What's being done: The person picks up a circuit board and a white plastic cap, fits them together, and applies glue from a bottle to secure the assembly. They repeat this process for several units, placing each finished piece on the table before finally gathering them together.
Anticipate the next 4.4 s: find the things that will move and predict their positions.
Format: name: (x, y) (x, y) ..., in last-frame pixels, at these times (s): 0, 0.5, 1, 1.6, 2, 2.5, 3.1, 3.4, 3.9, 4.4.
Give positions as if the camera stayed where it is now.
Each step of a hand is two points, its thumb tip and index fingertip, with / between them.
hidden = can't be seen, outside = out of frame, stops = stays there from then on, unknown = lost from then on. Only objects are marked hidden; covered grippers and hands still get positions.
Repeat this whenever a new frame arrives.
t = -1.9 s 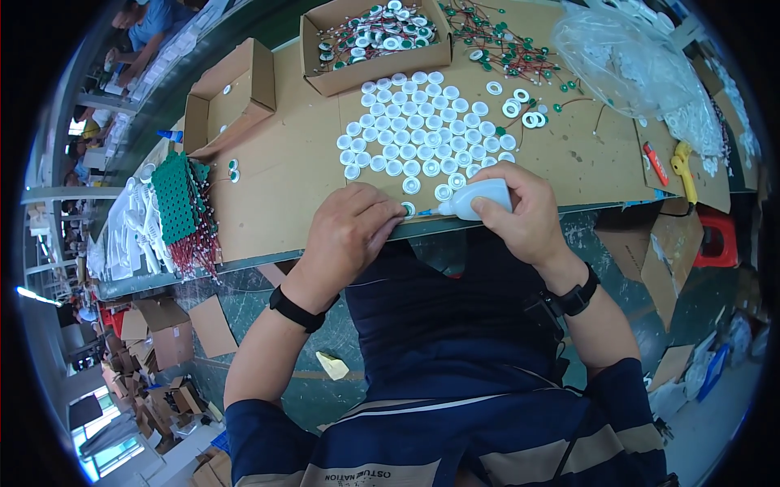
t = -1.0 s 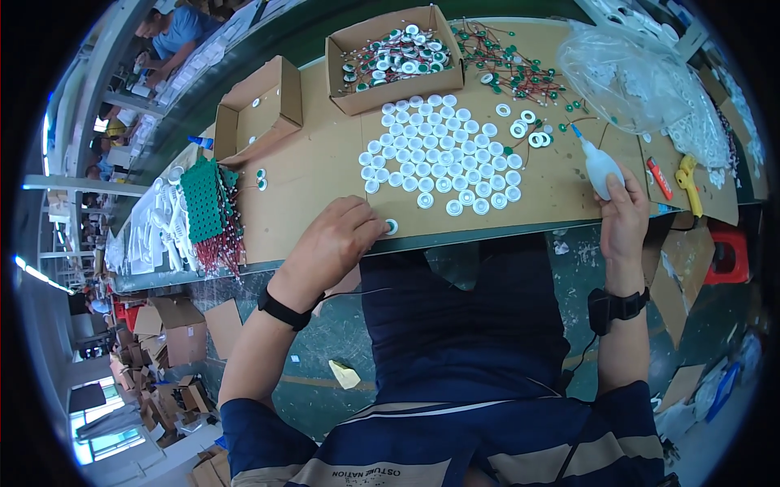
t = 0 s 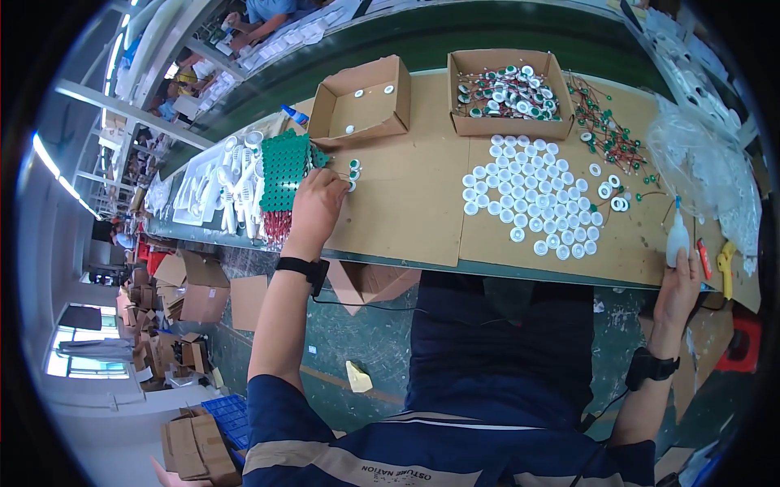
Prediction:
white glue bottle with blue nozzle: (678, 241) (683, 245) (691, 251) (686, 234) (684, 232) stops
round green circuit board with wire: (594, 208) (594, 208) (594, 208) (594, 208) (594, 208) (594, 208) (594, 208) (594, 212) (592, 213) (610, 195)
left hand: (347, 190)/(346, 187) (342, 188)/(344, 188) (335, 182)/(337, 179) (436, 240)/(444, 227) (488, 231)/(490, 214) (474, 230)/(475, 220) (480, 250)/(484, 242) (486, 254)/(489, 246) (492, 250)/(492, 239) (494, 253)/(500, 235)
right hand: (684, 250)/(682, 236) (689, 256)/(687, 239) (693, 261)/(693, 243) (670, 235)/(679, 229) (684, 251)/(699, 237) (622, 256)/(629, 237) (602, 213)/(601, 203) (605, 209)/(604, 202) (600, 214)/(595, 205) (616, 200)/(613, 191)

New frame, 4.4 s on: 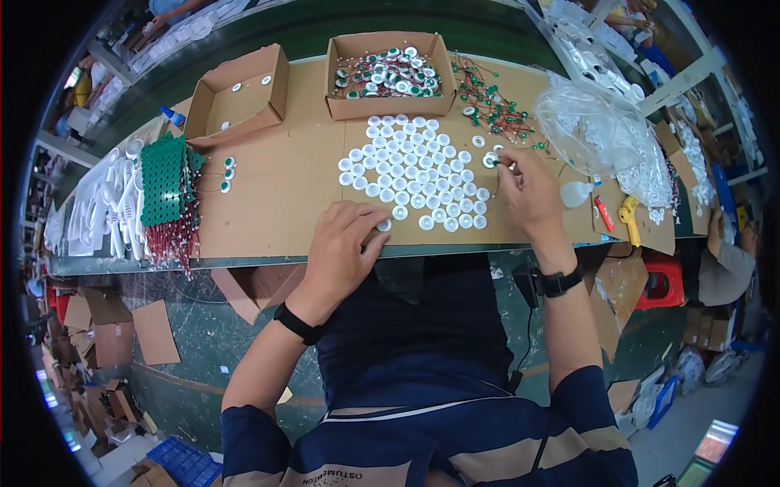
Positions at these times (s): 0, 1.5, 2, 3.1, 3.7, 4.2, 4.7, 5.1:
white plastic cap: (383, 224) (391, 229) (391, 229) (394, 231) stops
round green circuit board with wire: (497, 163) (411, 246) (388, 255) (395, 232) stops
left hand: (381, 236)/(384, 216) (369, 238)/(370, 213) (383, 265)/(385, 256) (383, 240)/(385, 229) (386, 239)/(388, 226) stops
right hand: (504, 169)/(500, 161) (417, 253)/(410, 236) (398, 263)/(391, 246) (402, 242)/(403, 229) (408, 238)/(408, 226) (405, 237)/(407, 228) (408, 234)/(406, 227) (410, 233)/(405, 225)

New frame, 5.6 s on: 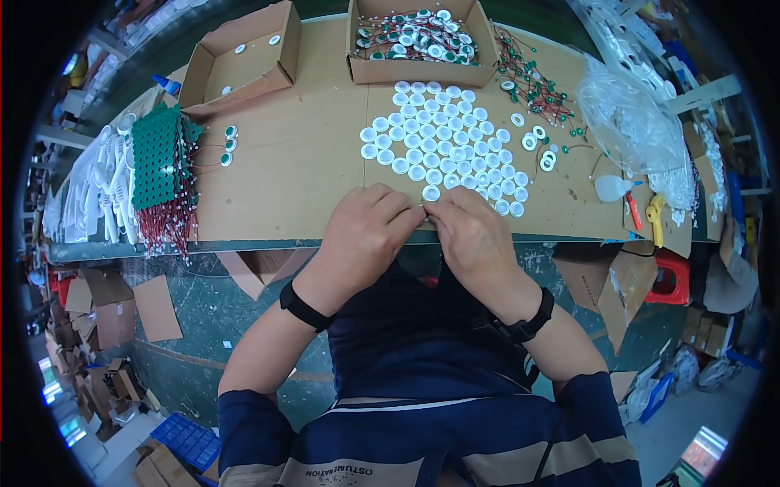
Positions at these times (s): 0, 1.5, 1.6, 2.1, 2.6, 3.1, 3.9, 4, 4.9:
white glue bottle with blue nozzle: (612, 187) (594, 184) (594, 183) (518, 219) (498, 220) (496, 222) (498, 224) (498, 225) (587, 188)
right hand: (434, 218)/(429, 207) (593, 194)/(612, 184) (588, 192)/(602, 179) (516, 226)/(520, 199) (495, 224)/(495, 201) (492, 227)/(493, 205) (495, 230)/(494, 208) (494, 230)/(493, 208) (581, 200)/(589, 175)

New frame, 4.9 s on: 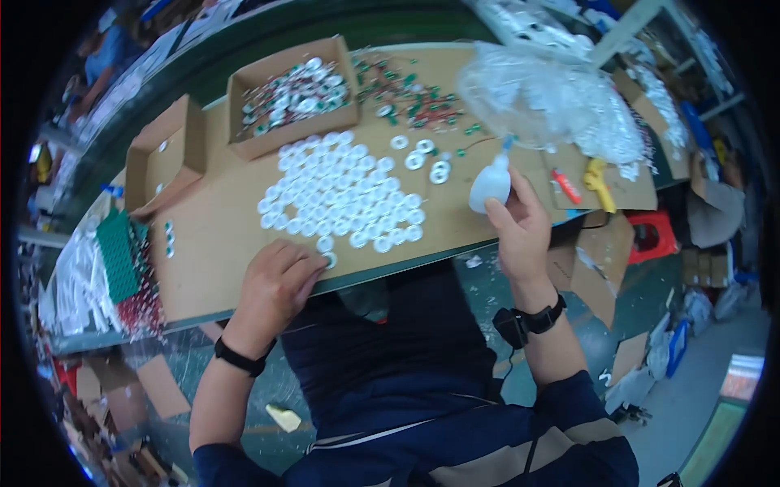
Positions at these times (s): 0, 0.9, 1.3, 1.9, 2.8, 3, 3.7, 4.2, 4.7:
white glue bottle with blue nozzle: (491, 185) (522, 170) stops
white plastic cap: (329, 259) (313, 262) (239, 267) (179, 257) (180, 260) (184, 248) (173, 262) stops
round green circuit board with wire: (329, 259) (313, 262) (239, 267) (179, 257) (180, 260) (184, 248) (173, 262) stops
left hand: (320, 272)/(322, 264) (297, 280)/(305, 266) (230, 283)/(231, 271) (174, 269)/(175, 262) (173, 264)/(174, 267) (179, 256)/(179, 254) (221, 299)/(220, 291) (291, 290)/(289, 281) (288, 284)/(285, 275)
right hand: (488, 200)/(495, 169) (537, 209)/(562, 182) (529, 227)/(547, 201) (500, 235)/(508, 210) (488, 249)/(489, 234) (491, 247)/(490, 233) (416, 273)/(408, 259) (366, 265)/(351, 242) (363, 261)/(356, 256)

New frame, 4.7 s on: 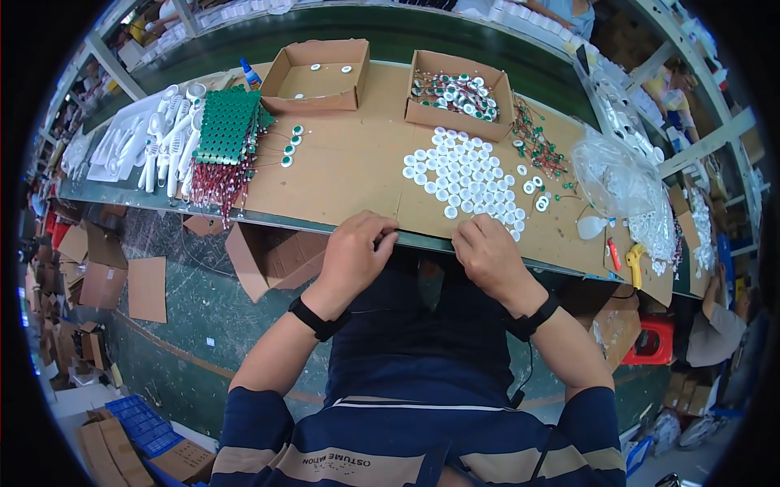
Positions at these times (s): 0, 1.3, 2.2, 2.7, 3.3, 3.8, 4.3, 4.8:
left hand: (390, 234)/(392, 225) (398, 221)/(409, 211) (408, 225)/(418, 209) (406, 225)/(416, 210) (386, 221)/(398, 216) (374, 213)/(387, 207) (366, 209)/(379, 201) (365, 208)/(374, 199)
right hand: (458, 245)/(458, 237) (463, 242)/(459, 232) (470, 237)/(455, 216) (467, 234)/(451, 215) (445, 244)/(436, 215) (433, 241)/(430, 212) (429, 237)/(429, 211) (426, 232)/(427, 219)

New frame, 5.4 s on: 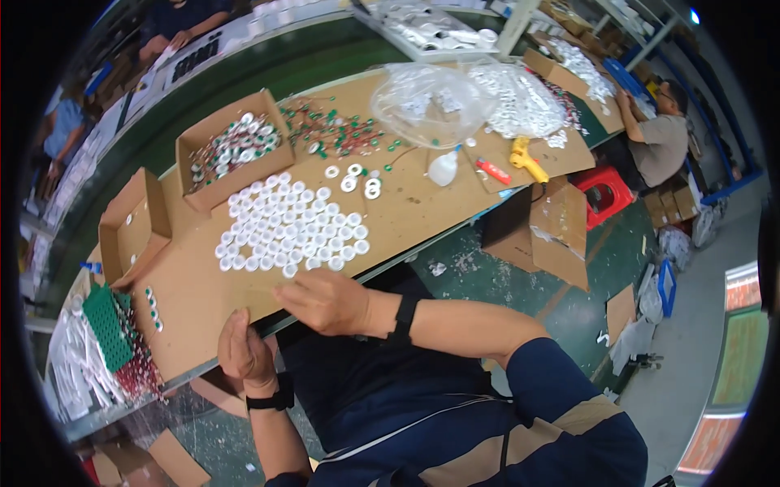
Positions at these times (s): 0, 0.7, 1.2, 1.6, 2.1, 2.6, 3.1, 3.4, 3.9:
left hand: (240, 319)/(242, 311) (253, 314)/(253, 307) (260, 312)/(257, 303) (262, 315)/(237, 299) (270, 302)/(225, 282) (255, 289)/(242, 277) (252, 287)/(250, 283) (257, 293)/(249, 286) (266, 297)/(251, 285)
right hand: (297, 311)/(277, 292) (309, 303)/(281, 285) (311, 297)/(286, 287) (311, 286)/(288, 282) (312, 278)/(292, 276) (312, 273)/(290, 273) (314, 271)/(290, 270) (308, 276)/(286, 275) (307, 280)/(285, 278)

